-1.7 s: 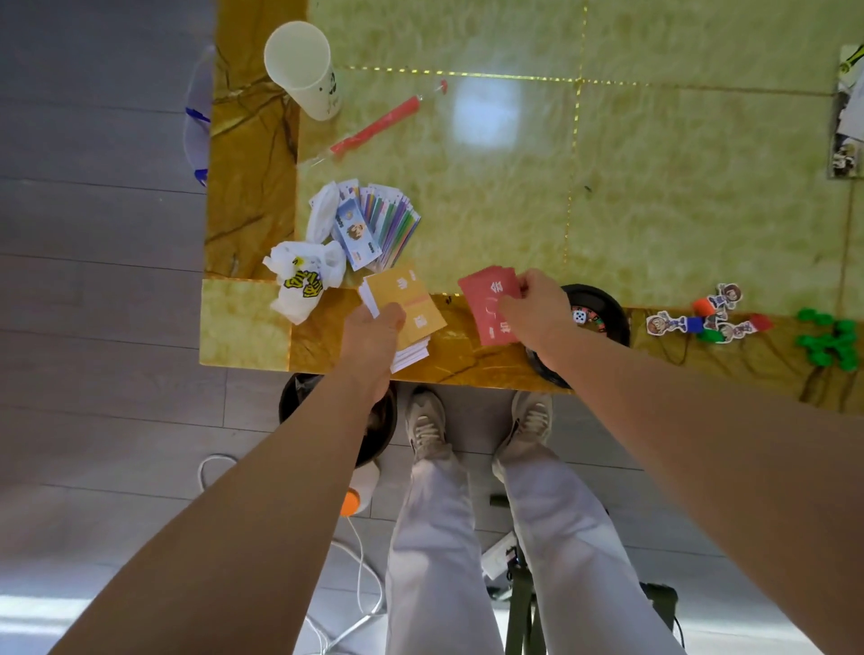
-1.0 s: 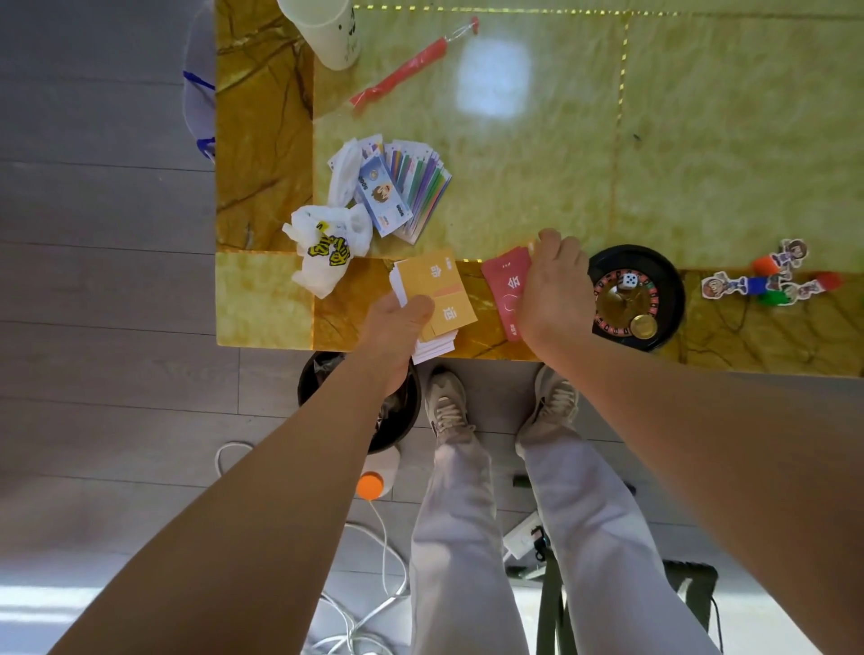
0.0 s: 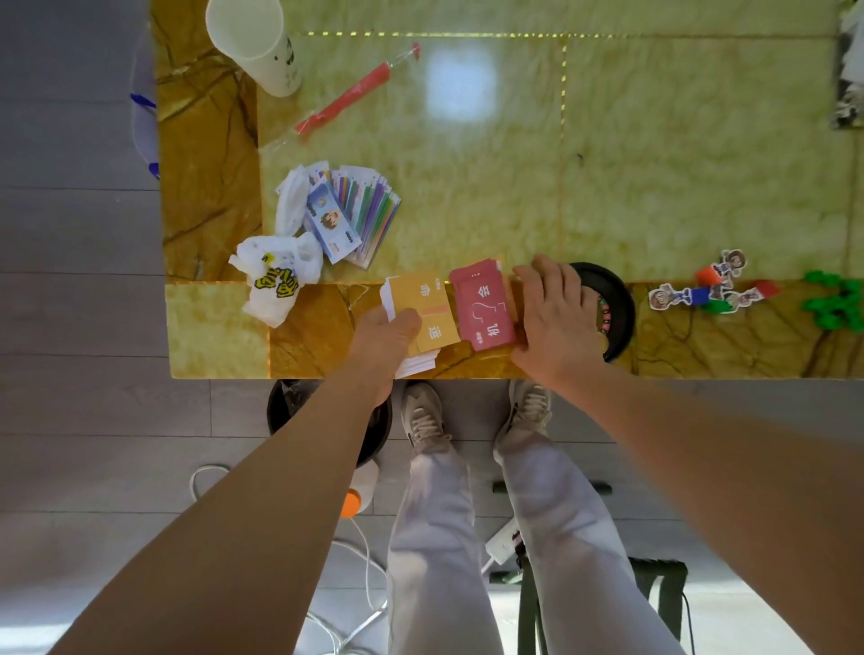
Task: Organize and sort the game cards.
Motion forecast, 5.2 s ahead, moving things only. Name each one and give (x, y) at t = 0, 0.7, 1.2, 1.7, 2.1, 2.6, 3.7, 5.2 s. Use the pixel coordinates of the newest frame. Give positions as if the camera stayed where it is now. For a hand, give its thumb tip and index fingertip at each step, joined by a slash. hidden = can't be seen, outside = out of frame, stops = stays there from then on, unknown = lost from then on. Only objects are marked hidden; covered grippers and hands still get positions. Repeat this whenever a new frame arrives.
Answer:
stack of red cards: (483, 305) (478, 307) (477, 307) (475, 292) (482, 297) (495, 285) (474, 297) (474, 297)
stack of yellow cards: (424, 311) (417, 305) (414, 304) (413, 298) (440, 269) (419, 284) (436, 281) (443, 290)
stack of white cards: (414, 361) (412, 354) (407, 352) (408, 349) (435, 341) (410, 340) (432, 341) (403, 318)
left hand: (418, 312)/(422, 313) (406, 304)/(419, 304) (403, 303)/(415, 301) (405, 299)/(415, 298) (449, 278)/(462, 286) (416, 290)/(412, 284) (428, 300)/(440, 288) (417, 303)/(420, 298)
right hand: (509, 338)/(523, 267) (485, 320)/(483, 250) (481, 311)/(492, 255) (478, 311)/(474, 284) (483, 306)/(471, 288) (493, 290)/(491, 276) (449, 280)/(449, 277) (451, 302)/(448, 297)

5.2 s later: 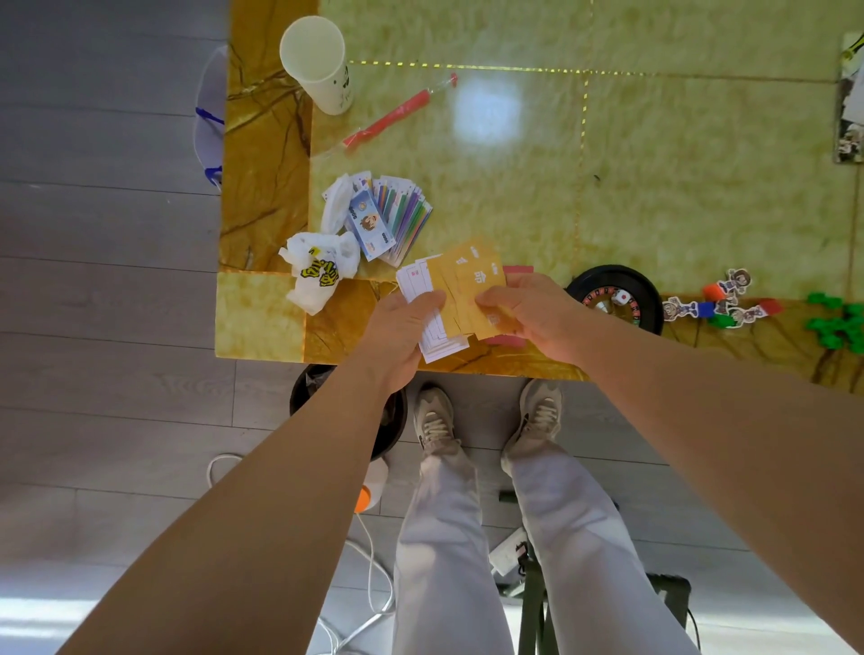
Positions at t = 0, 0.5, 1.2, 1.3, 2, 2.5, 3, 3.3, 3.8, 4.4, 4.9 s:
stack of red cards: (516, 274) (516, 274) (516, 274) (516, 274) (516, 274) (516, 274) (516, 274) (482, 290) (504, 297) (528, 286) (528, 286)
stack of yellow cards: (468, 286) (444, 277) (423, 284) (427, 282) (442, 296) (458, 283) (442, 306) (455, 302) (471, 298) (455, 311) (455, 311)
stack of white cards: (431, 311) (389, 321) (395, 311) (394, 309) (391, 316) (400, 334) (394, 315) (397, 310) (394, 303) stops
white plastic bag with yellow logo: (320, 265) (320, 265) (320, 265) (320, 265) (320, 265) (320, 265) (320, 265) (320, 265) (320, 265) (313, 247) (228, 242)
left hand: (444, 298)/(447, 293) (383, 308)/(392, 297) (392, 297)/(405, 288) (391, 295)/(404, 285) (389, 305)/(402, 295) (411, 308)/(427, 311) (378, 309)/(383, 299) (382, 302)/(363, 288) (455, 318)/(478, 276) (333, 291)/(342, 253) (290, 252)/(297, 230)
right hand: (475, 299)/(471, 295) (469, 275)/(470, 273) (431, 288)/(431, 281) (437, 277)/(436, 276) (463, 295)/(475, 250) (394, 370)/(385, 256) (449, 311)/(440, 280) (496, 291)/(497, 272) (492, 321)/(503, 280) (445, 246)/(437, 222) (367, 216)/(437, 208)

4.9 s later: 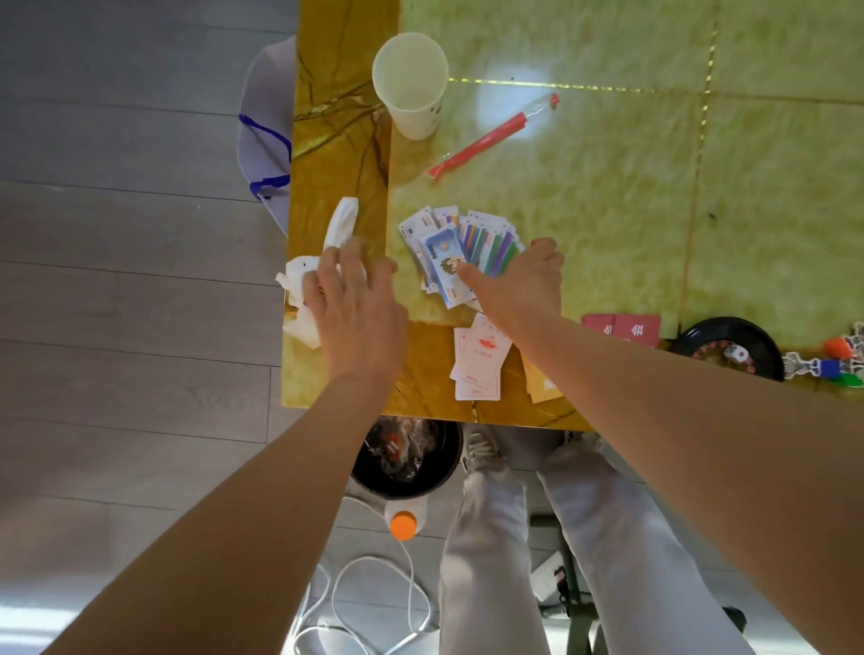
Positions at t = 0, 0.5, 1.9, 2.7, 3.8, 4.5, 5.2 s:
stack of colorful play money: (468, 253) (473, 244) (569, 189) (674, 244) (655, 258) (733, 240) (763, 240)
blue play banknote: (451, 266) (459, 249) (580, 196) (716, 271) (711, 262) hidden hidden
gray play banknote: hidden hidden hidden (777, 235) (750, 254) outside outside
indigo play banknote: hidden hidden hidden hidden hidden (763, 258) (792, 260)
orange play banknote: hidden hidden hidden hidden hidden (736, 221) (766, 224)
left hand: (373, 301)/(379, 275) (457, 251)/(445, 243) (558, 205)/(551, 213) (700, 269)/(711, 266) (677, 280)/(674, 267) (751, 266)/(755, 254) (788, 268)/(772, 254)
right hand: (456, 260)/(529, 247) (449, 245)/(498, 248) (568, 205)/(568, 190) (723, 262)/(722, 253) (722, 253)/(755, 225) (800, 256)/(815, 242) (830, 280)/(852, 268)

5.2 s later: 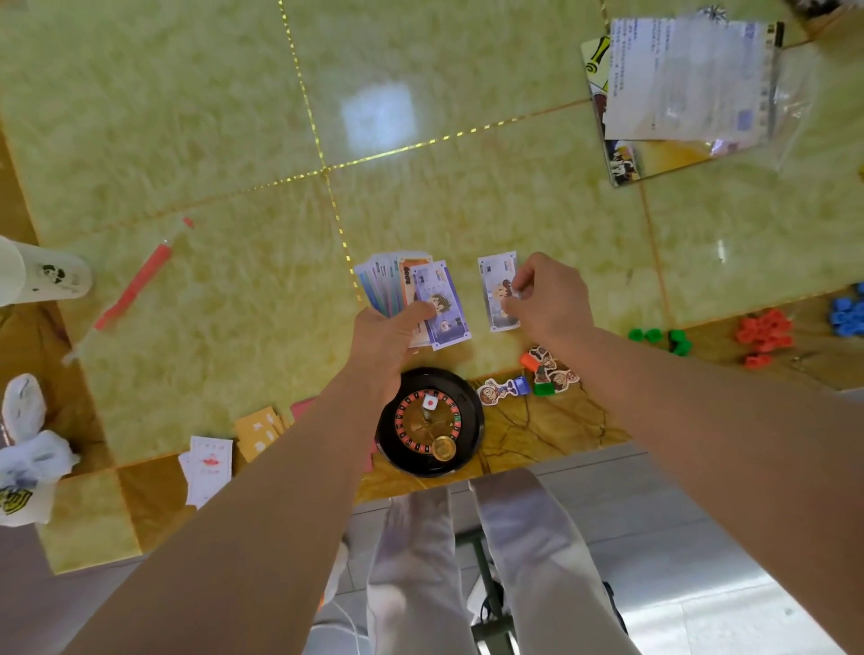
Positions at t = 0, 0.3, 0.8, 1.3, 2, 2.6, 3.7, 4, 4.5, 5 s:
stack of colorful play money: (409, 293) (438, 285) (506, 253) (491, 253) (482, 245) (366, 283) (451, 254) (467, 263) (459, 254) (417, 263)
gray play banknote: (501, 290) (564, 265) (692, 240) stops
indigo play banknote: (440, 304) (471, 297) (548, 266) (575, 264) (654, 244) stops
orange play banknote: (408, 277) (440, 265) (517, 237) (518, 257) (522, 244) (446, 303) (465, 326) stops
teal play banknote: hidden hidden hidden hidden hidden (393, 289) (540, 254) (582, 254) (544, 265) (516, 271)
green play banknote: hidden hidden hidden hidden hidden hidden (481, 261) (493, 273) (487, 263) (448, 269)
red play banknote: hidden hidden hidden hidden hidden hidden (456, 248) (468, 256) (461, 247) (417, 258)
left hand: (438, 313)/(427, 301) (475, 302)/(452, 292) (538, 276)/(533, 262) (524, 268)/(514, 259) (514, 259)/(511, 254) (398, 307)/(388, 290) (485, 273)/(474, 265) (497, 280)/(481, 273) (490, 274)/(478, 266) (453, 283)/(440, 269)
right hand: (509, 298)/(518, 283) (584, 272)/(582, 260) (543, 259)/(557, 260) (576, 259)/(601, 252) (530, 261)/(545, 257) (468, 306)/(473, 301) (546, 260)/(551, 264) (587, 259)/(592, 265) (549, 271)/(563, 262) (524, 274)/(538, 269)

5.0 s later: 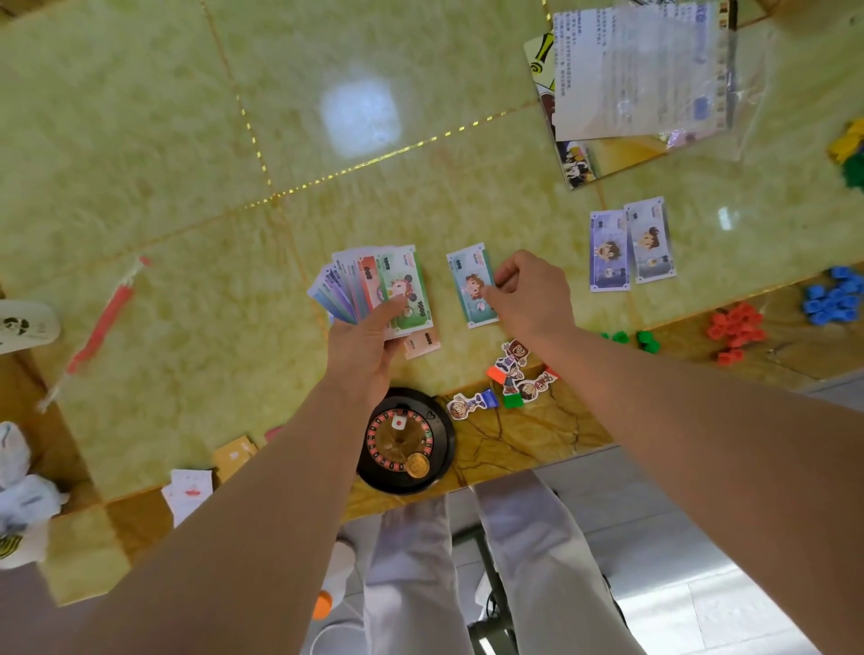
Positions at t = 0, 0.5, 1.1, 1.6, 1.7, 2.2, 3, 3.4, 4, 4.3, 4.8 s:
stack of colorful play money: (371, 286) (414, 279) (434, 276) (385, 285) (373, 290) (386, 292) (434, 276) (423, 280) (435, 268) (436, 266) (447, 267)
teal play banknote: (474, 285) (540, 269) (543, 247) (543, 247) (543, 247) (543, 247) (543, 247) (527, 250) (493, 278) stops
green play banknote: (404, 289) (448, 283) (470, 278) (480, 285) (471, 293) (458, 292) hidden hidden hidden hidden hidden
red play banknote: (371, 281) (416, 275) (440, 269) (409, 295) (398, 300) (418, 302) (507, 269) (496, 277) (516, 266) (544, 270) (545, 290)
pink-purple play banknote: hidden hidden hidden hidden hidden hidden (459, 285) (447, 289) (462, 277) (467, 276) (478, 277)
left hand: (409, 303)/(396, 290) (449, 295)/(432, 291) (472, 292)/(456, 285) (414, 299)/(408, 293) (406, 306)/(397, 297) (429, 315)/(417, 308) (470, 292)/(461, 287) (458, 295)/(443, 290) (471, 285)/(462, 275) (477, 283)/(464, 269) (486, 282)/(470, 275)
right hand: (485, 286)/(497, 280) (551, 267)/(568, 260) (493, 264)/(504, 265) (485, 286)/(497, 284) (477, 292)/(487, 292) (468, 279)/(482, 280) (523, 270)/(525, 267) (513, 277)/(514, 275) (529, 257)/(533, 264) (551, 261)/(564, 264) (508, 261)/(523, 265)

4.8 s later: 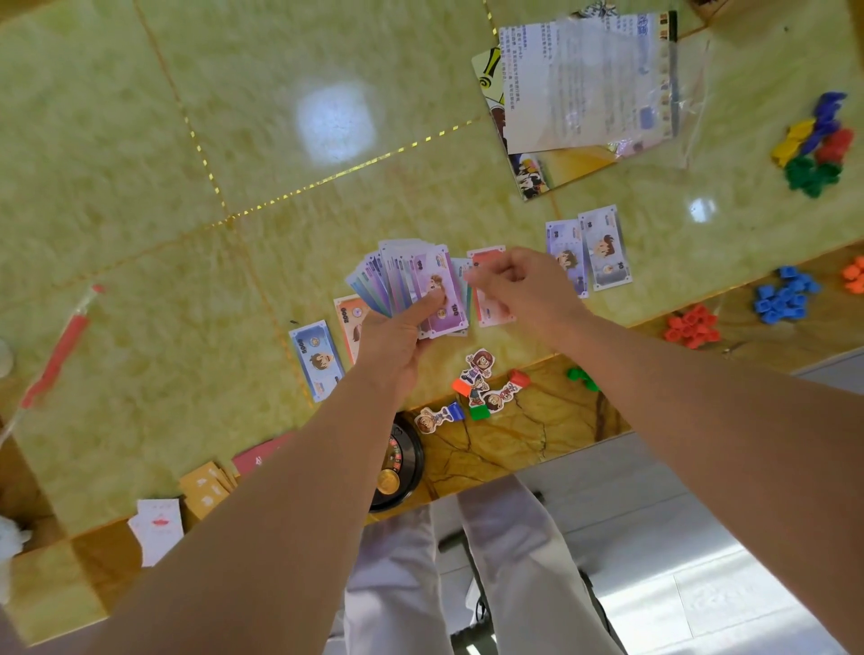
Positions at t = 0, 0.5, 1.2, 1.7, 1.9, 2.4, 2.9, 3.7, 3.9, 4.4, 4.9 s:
stack of colorful play money: (406, 282) (438, 268) (471, 267) (469, 261) (470, 261) (399, 288) (236, 350) (236, 360) (287, 334) (501, 269) (574, 237)
pink-purple play banknote: (439, 290) (492, 269) (574, 246) (549, 259) (548, 252) (548, 252) (548, 252) (548, 252) (548, 252) (548, 252) hidden
blue play banknote: hidden (462, 268) (499, 277) (501, 269) (503, 269) (481, 286) (334, 354) (325, 357) (323, 358) stops
gray play banknote: hidden hidden hidden hidden hidden (430, 302) (279, 357) (298, 365) (350, 343) (600, 260) (649, 230)
left hand: (445, 296)/(430, 289) (477, 280)/(460, 285) (504, 279)/(483, 277) (499, 272)/(490, 267) (503, 276)/(497, 273) (431, 311)/(422, 301) (279, 368)/(260, 370) (293, 379)/(287, 366) (331, 346)/(329, 344) (528, 292)/(520, 291) (606, 260)/(583, 252)
right hand: (466, 275)/(483, 277) (503, 285)/(504, 286) (581, 256)/(587, 266) (561, 258)/(588, 244) (523, 243)/(534, 248) (479, 284)/(477, 288) (328, 354)/(337, 348) (288, 353)/(306, 350) (348, 339)/(356, 330) (616, 247)/(604, 252) (668, 221)/(681, 205)

